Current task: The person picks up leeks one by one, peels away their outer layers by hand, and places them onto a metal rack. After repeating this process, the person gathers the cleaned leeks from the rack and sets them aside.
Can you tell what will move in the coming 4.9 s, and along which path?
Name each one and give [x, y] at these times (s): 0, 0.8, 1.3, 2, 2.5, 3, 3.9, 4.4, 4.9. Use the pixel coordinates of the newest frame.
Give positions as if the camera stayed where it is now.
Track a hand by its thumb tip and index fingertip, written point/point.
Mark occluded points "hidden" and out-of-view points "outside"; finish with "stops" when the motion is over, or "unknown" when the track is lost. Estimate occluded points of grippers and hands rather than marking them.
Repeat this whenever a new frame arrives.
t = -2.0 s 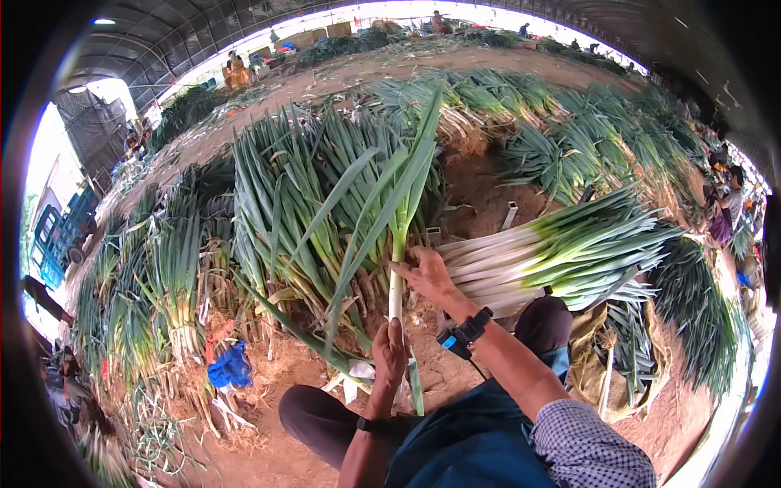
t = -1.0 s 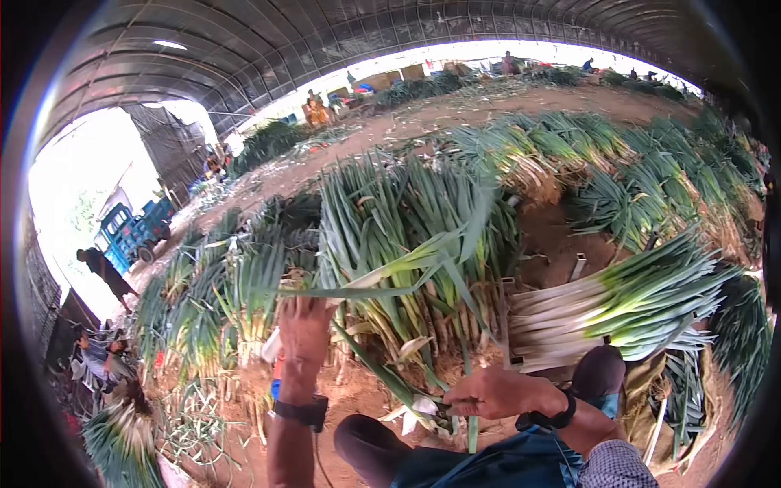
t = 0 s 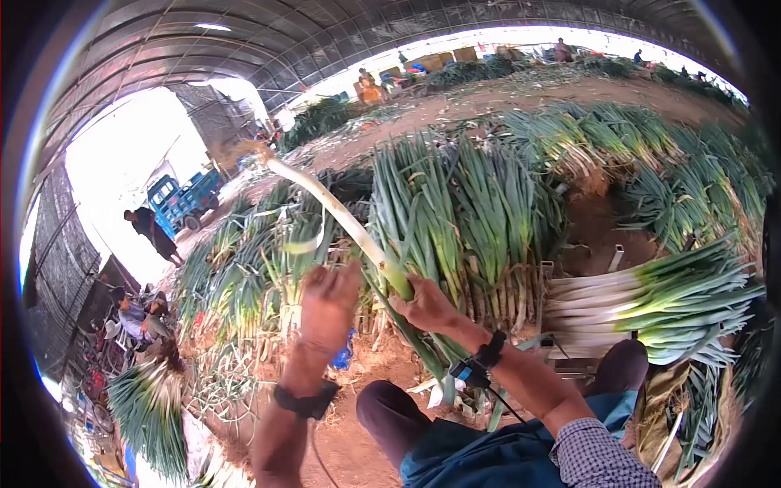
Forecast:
long leek with white stalk and roots: [376, 255] [443, 277] [444, 290] [447, 295] [456, 297] [446, 285] [454, 288] [437, 307] [421, 323]
left hand: [350, 279]/[357, 259] [435, 291]/[429, 290] [451, 310]/[446, 314] [446, 314]/[436, 308] [425, 311]/[426, 310] [460, 300]/[455, 292] [459, 320]/[454, 311] unknown
right hand: [393, 301]/[399, 293] [459, 319]/[467, 311] [458, 329]/[471, 318] [463, 331]/[474, 318] [460, 334]/[461, 322] [471, 336]/[472, 324] [481, 356]/[479, 321] unknown

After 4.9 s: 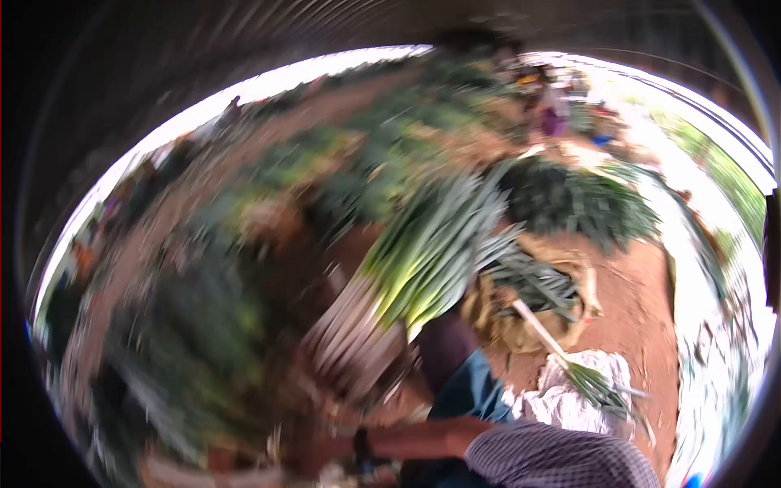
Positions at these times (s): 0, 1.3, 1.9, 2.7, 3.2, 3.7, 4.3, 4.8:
long leek with white stalk and roots: [244, 476] [264, 453] [279, 444] [278, 440] [298, 427] [290, 434] [289, 415] [287, 427]
left hand: [250, 473]/[250, 468] [296, 460]/[291, 455] [229, 470]/[247, 469] [267, 445]/[265, 443] [225, 468]/[208, 462] [280, 442]/[292, 448] [239, 473]/[232, 470] [295, 438]/[296, 438]
right hand: [306, 459]/[289, 459] [298, 466]/[283, 452] [310, 461]/[302, 447] [315, 458]/[306, 446] [316, 449]/[313, 445] [315, 450]/[318, 451] [304, 429]/[305, 433] [306, 446]/[299, 439]

